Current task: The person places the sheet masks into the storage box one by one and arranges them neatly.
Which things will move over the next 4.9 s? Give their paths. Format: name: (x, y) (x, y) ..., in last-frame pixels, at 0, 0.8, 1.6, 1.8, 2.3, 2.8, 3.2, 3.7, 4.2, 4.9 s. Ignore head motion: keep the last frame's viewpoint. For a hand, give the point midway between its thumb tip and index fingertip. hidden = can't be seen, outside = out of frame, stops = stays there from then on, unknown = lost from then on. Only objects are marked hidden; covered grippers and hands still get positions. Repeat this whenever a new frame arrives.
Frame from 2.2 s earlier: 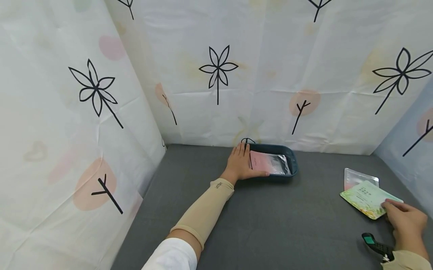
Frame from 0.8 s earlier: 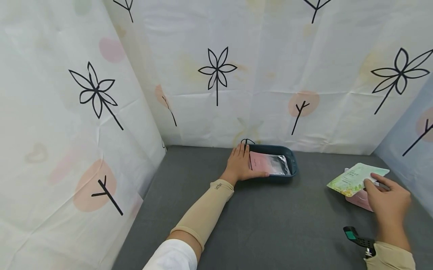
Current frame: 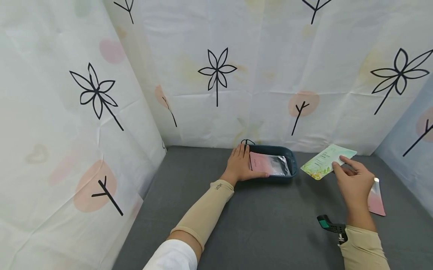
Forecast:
green floral sheet mask packet: (327, 161) (307, 162) (280, 162) (278, 161) (276, 161) (271, 164) stops
pink and silver sheet mask packet: (374, 195) (374, 195) (374, 195) (374, 195) (374, 195) (374, 195) (374, 195) (374, 195) (374, 195) (348, 187)
right hand: (340, 159) (315, 159) (295, 170) (295, 172) (295, 173) (302, 174) (336, 174) (380, 188) (394, 203) (382, 203)

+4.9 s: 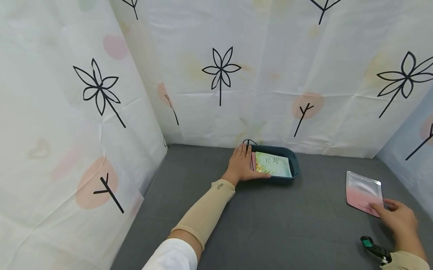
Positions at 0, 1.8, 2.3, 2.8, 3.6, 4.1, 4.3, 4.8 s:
pink and silver sheet mask packet: (365, 194) hidden (349, 193) (343, 176) (331, 163) (309, 165) (302, 163) (294, 164)

